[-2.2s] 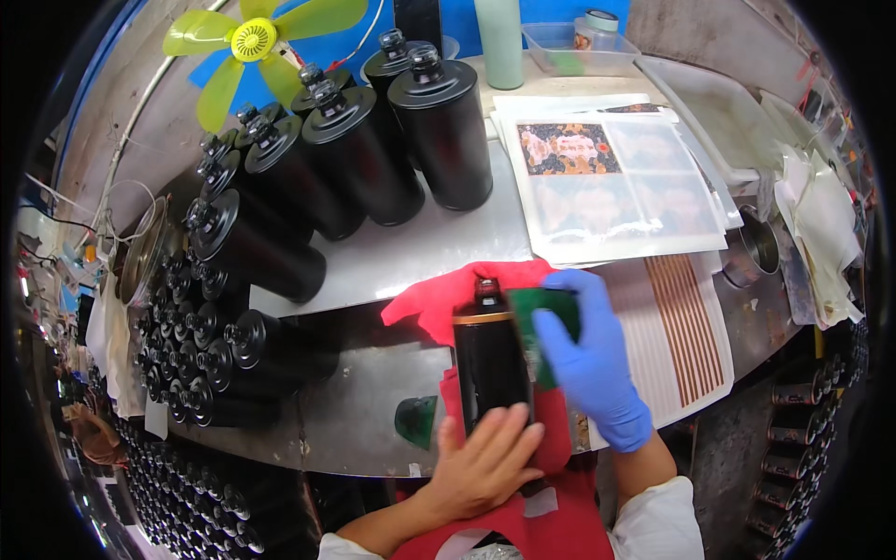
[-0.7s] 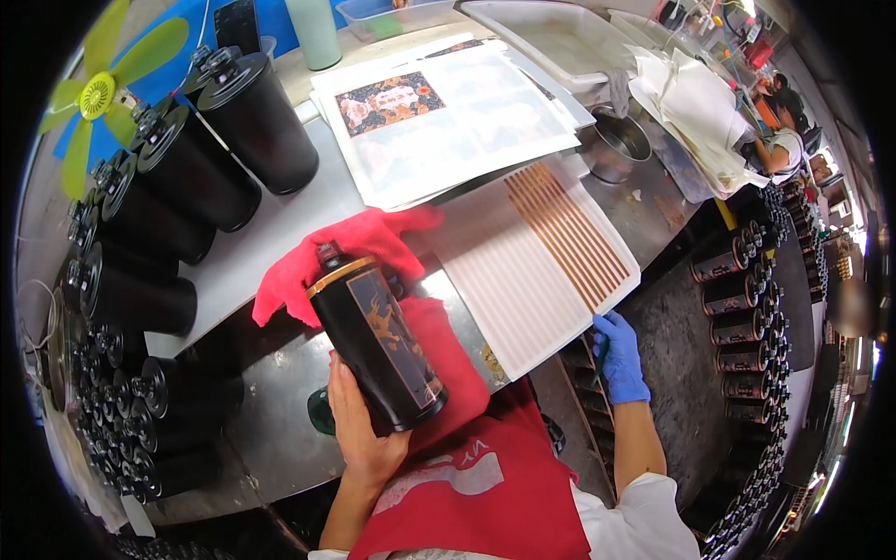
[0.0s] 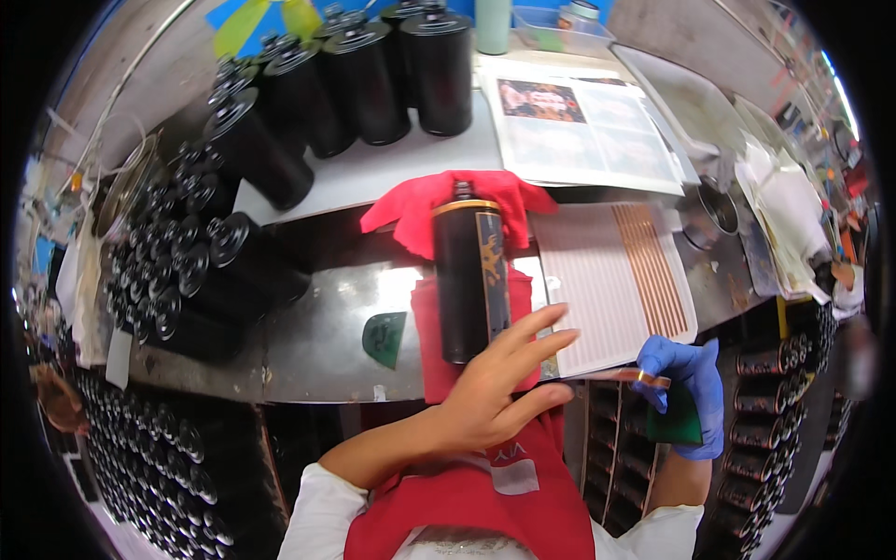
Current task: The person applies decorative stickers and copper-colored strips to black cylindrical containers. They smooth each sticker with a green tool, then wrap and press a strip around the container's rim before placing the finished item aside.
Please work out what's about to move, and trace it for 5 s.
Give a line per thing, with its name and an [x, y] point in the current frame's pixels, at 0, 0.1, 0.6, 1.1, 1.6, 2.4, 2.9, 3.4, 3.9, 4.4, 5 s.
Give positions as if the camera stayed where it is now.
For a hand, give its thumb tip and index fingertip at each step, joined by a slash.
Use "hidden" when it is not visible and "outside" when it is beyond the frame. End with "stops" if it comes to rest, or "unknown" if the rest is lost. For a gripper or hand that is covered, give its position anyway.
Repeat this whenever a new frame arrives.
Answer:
green squeegee card: [675, 419] [659, 445] [649, 390] [638, 373] [638, 370] hidden hidden hidden [561, 404] [541, 402] [551, 399]
copper strip: [616, 375] [576, 421] [539, 379] [539, 359] [541, 357] [528, 360] [503, 371] [497, 375] [482, 373] [468, 372] [474, 369]
left hand: [554, 393]/[563, 331] [583, 372]/[601, 365] [446, 404]/[443, 404] [457, 370]/[452, 376] [463, 370]/[452, 375] [453, 367]/[433, 350] [479, 384]/[420, 300] [496, 375]/[467, 297] [485, 374]/[464, 300] [474, 372]/[428, 296] [488, 382]/[442, 291]
right hand: [667, 370]/[644, 380] [623, 422]/[626, 408] [630, 357]/[636, 354] [619, 335]/[624, 338] [620, 334]/[625, 336] [604, 335]/[607, 333] [563, 352]/[572, 348] [540, 360]/[546, 357] [518, 371]/[525, 367] [504, 369]/[509, 367] [519, 364]/[525, 361]

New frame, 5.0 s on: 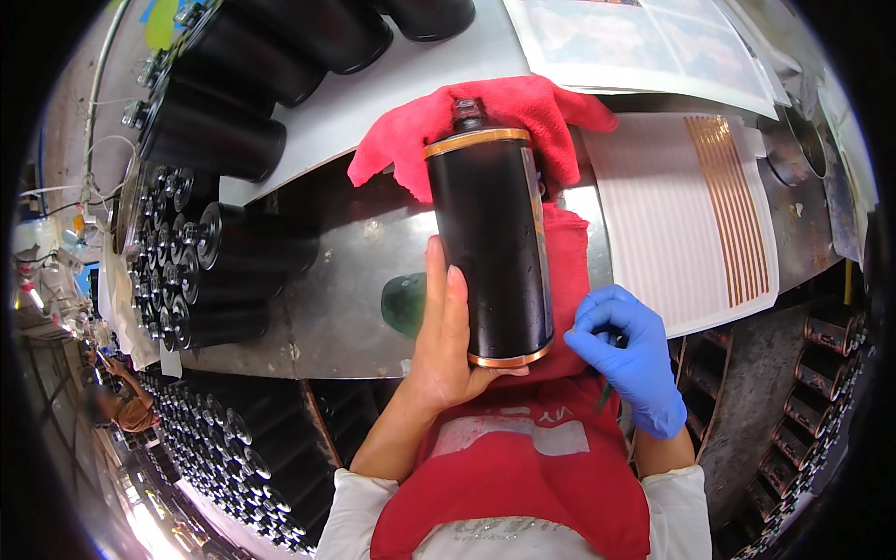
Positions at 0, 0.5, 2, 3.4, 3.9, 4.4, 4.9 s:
green squeegee card: [606, 392] [622, 375] [638, 331] [537, 385] [566, 378] [583, 353] [570, 353]
copper strip: [510, 360] [510, 356] [514, 354] [531, 350] [511, 357] [496, 354] [498, 354]
left hand: [531, 364]/[459, 261] [526, 350]/[453, 240] [529, 357]/[457, 241] [521, 340]/[461, 253] [511, 341]/[492, 269] [498, 349]/[428, 263] [502, 343]/[436, 254]
right hand: [572, 341]/[580, 338] [592, 315]/[591, 316] [663, 312]/[644, 283] [547, 378]/[558, 351] [564, 375]/[580, 344] [585, 339]/[601, 311] [574, 339]/[590, 311]

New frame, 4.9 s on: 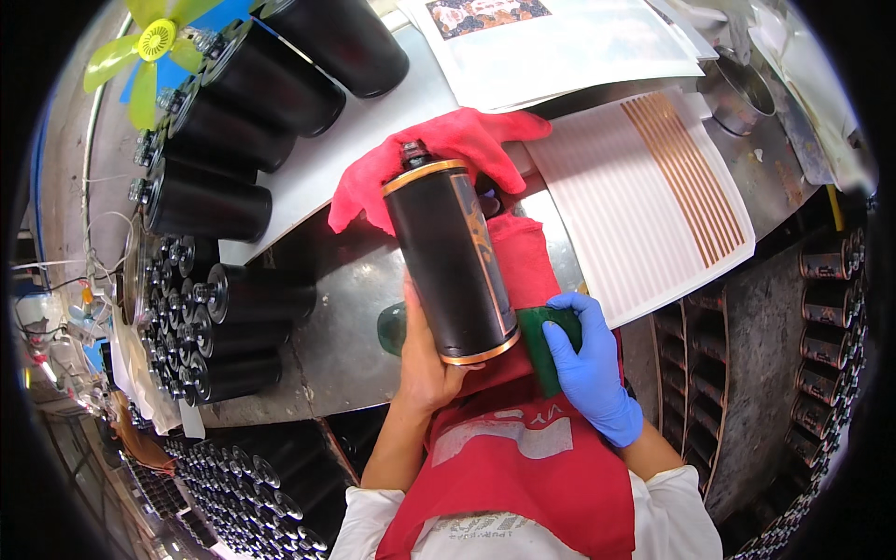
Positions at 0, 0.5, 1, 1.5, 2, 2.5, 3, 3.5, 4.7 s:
black bottle with copper band: [451, 259] [462, 255] [448, 244] [700, 402] [783, 485] [799, 457] hidden hidden hidden
black bottle: [344, 38] [344, 38] [344, 38] [344, 38] [344, 38] [344, 38] [344, 38] [343, 27] [458, 250]
green squeegee card: [549, 343] [569, 314] [436, 163] [720, 461] [780, 496] [796, 465] hidden hidden [557, 1]
decorative label sticker: [487, 15] [487, 15] [487, 15] [487, 15] [487, 15] [487, 15] [487, 15] [487, 15] outside
left hand: [486, 346]/[413, 279] [515, 364]/[522, 342] [513, 353]/[513, 314] [510, 419]/[467, 380] [632, 323]/[683, 294] [618, 286]/[661, 251] [579, 294]/[601, 261] outside [409, 194]/[377, 157]
right hand: [550, 329]/[560, 301] [577, 290]/[574, 266] [407, 156]/[418, 143] [742, 409]/[740, 385] [798, 491]/[792, 497] [806, 477]/[800, 482] unknown

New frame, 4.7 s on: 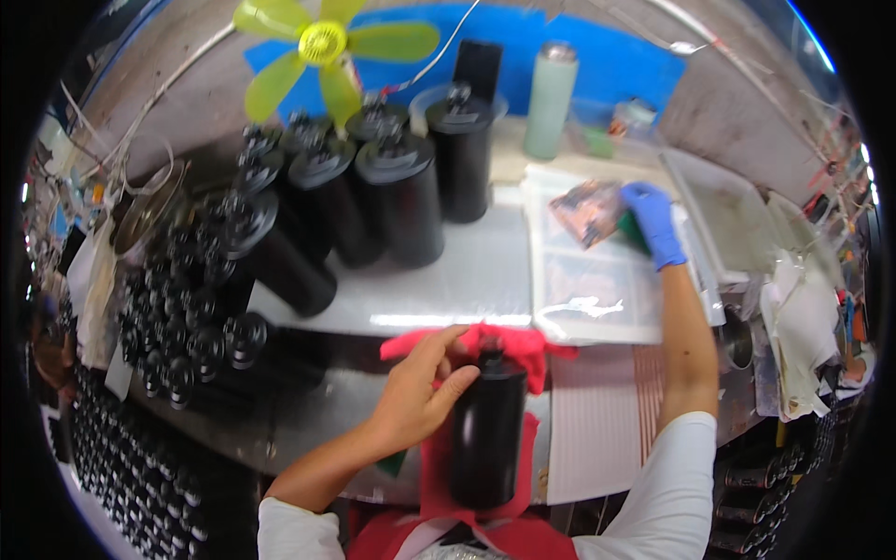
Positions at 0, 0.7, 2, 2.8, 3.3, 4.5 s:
green squeegee card: [633, 232] [655, 429] hidden [543, 447] [541, 441] [539, 522]
decorative label sticker: [589, 211] [605, 400] [473, 521] [478, 437] stops
left hand: [477, 380]/[463, 335] [479, 449]/[470, 376] [442, 511]/[437, 501] [449, 389]/[453, 389] [465, 398]/[458, 387] [444, 475]/[442, 470]
right hand: [625, 193]/[627, 192] [628, 372]/[620, 350] [525, 526]/[528, 512] [520, 397]/[525, 397] [522, 396]/[527, 390] [513, 483]/[519, 479]

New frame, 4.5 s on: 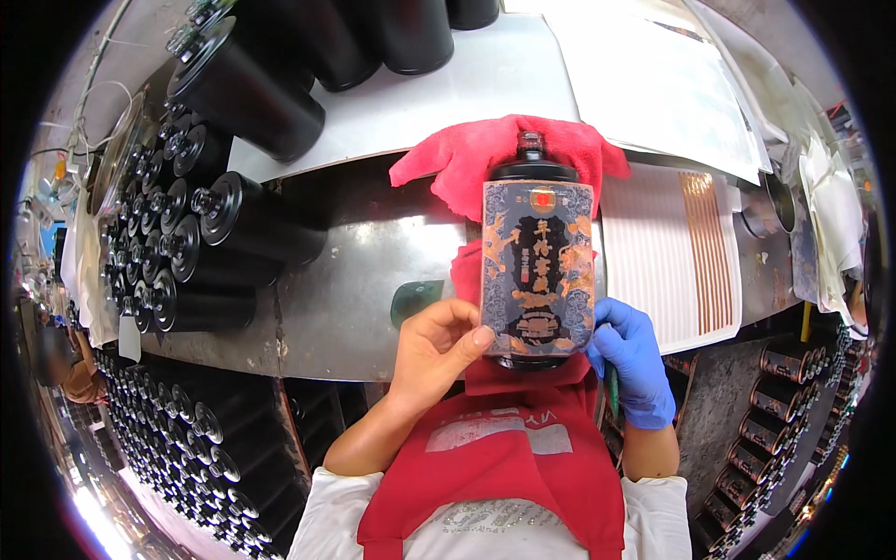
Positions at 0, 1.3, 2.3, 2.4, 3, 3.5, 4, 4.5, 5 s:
green squeegee card: [612, 389] [623, 380] [592, 279] [594, 278] [600, 273] [599, 267] [582, 257] [587, 353] [630, 301]
left hand: [491, 332]/[487, 327] [485, 323]/[471, 274] [488, 195]/[507, 201] [485, 191]/[506, 200] [480, 180]/[503, 205] [510, 197]/[501, 205] [523, 202]/[504, 202] [500, 274]/[474, 207] [519, 316]/[475, 227]
right hand: [577, 337]/[582, 331] [607, 322]/[605, 316] [561, 214]/[571, 217] [563, 211]/[572, 217] [571, 197]/[569, 216] [557, 196]/[579, 207] [549, 184]/[581, 197] [577, 284]/[590, 222] [644, 244]/[622, 239]

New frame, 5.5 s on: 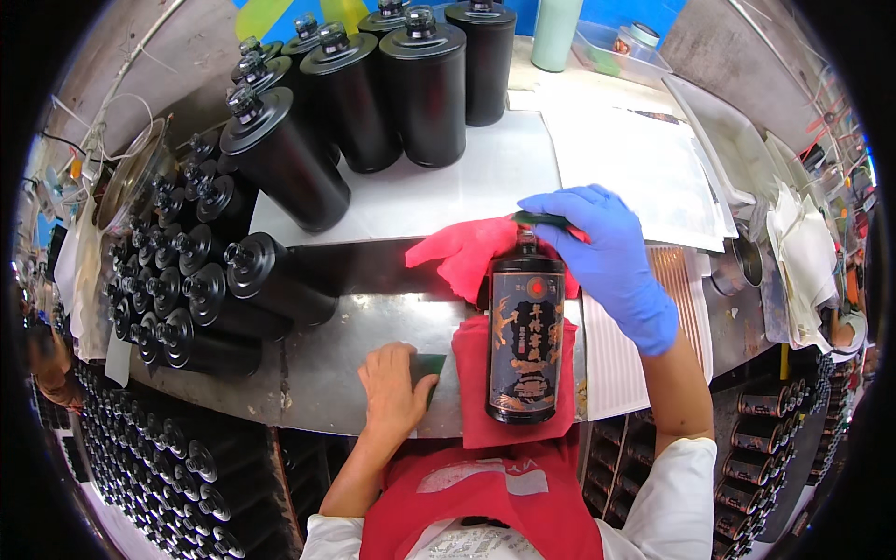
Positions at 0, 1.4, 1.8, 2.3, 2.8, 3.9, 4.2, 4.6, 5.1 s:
green squeegee card: [543, 221] [567, 343] [548, 351] [557, 319] [562, 334] [567, 299] [581, 351] [544, 442] [528, 410]
rounded green squeegee: [426, 374] [472, 344] [499, 364] [446, 355] [405, 373] stops
decorative label sticker: [526, 342] [526, 342] [526, 342] [526, 342] [536, 339] [548, 343] [543, 343] [544, 341] [555, 331]
left hand: [432, 380]/[413, 353] [467, 325]/[456, 314] [502, 357]/[488, 339] [440, 346]/[430, 337] [478, 413]/[435, 347] [517, 409]/[480, 358] [519, 411]/[467, 366] [514, 416]/[478, 364] [521, 405]/[481, 327]
right hand: [542, 244]/[538, 223] [570, 329]/[575, 308] [560, 349]/[575, 317] [562, 311]/[574, 289] [563, 349]/[564, 331] [562, 324]/[570, 310] [558, 369]/[566, 350] [544, 442]/[538, 422] [566, 418]/[558, 413]

